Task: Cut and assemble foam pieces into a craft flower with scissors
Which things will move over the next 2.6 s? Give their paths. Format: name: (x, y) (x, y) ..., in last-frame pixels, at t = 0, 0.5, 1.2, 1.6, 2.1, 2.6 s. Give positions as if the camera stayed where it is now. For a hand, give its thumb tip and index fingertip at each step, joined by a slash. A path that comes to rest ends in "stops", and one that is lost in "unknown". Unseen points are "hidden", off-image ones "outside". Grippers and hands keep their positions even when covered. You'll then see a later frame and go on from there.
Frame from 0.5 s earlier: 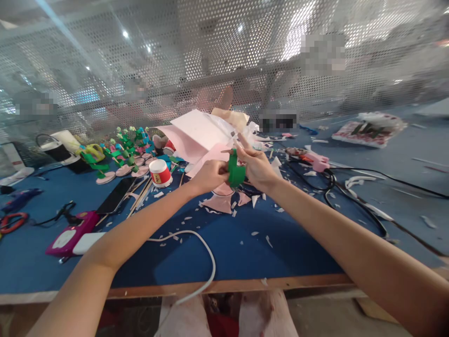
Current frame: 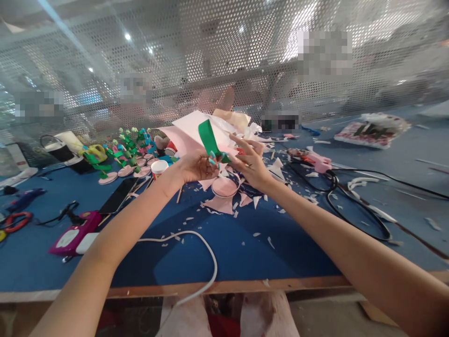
flower stem wrapped with a green strip: (213, 150) (223, 151) (227, 157) (225, 160) (236, 163) (234, 171)
left hand: (219, 159)/(220, 159) (211, 148)/(221, 149) (230, 168)/(225, 173) (228, 174)/(223, 151) (233, 177)/(233, 173) (234, 178)/(229, 181)
right hand: (226, 162)/(227, 169) (223, 163)/(224, 169) (234, 151)/(229, 159) (234, 149)/(226, 151) (247, 138)/(234, 141) (232, 154)/(231, 158)

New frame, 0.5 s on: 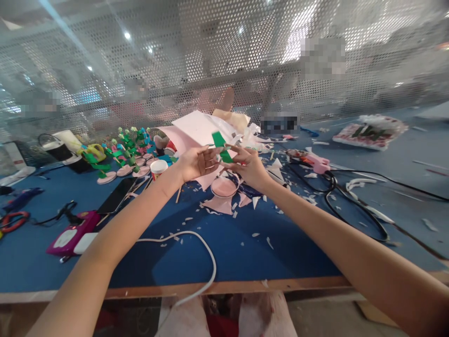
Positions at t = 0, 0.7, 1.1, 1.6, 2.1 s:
flower stem wrapped with a green strip: (222, 151) (226, 157) (225, 160) (236, 163) (234, 171)
left hand: (211, 148)/(221, 149) (229, 168)/(225, 173) (228, 174)/(223, 151) (233, 177)/(233, 173) (234, 178)/(229, 181)
right hand: (223, 163)/(224, 169) (234, 151)/(229, 159) (234, 149)/(226, 151) (247, 138)/(234, 141) (232, 154)/(231, 158)

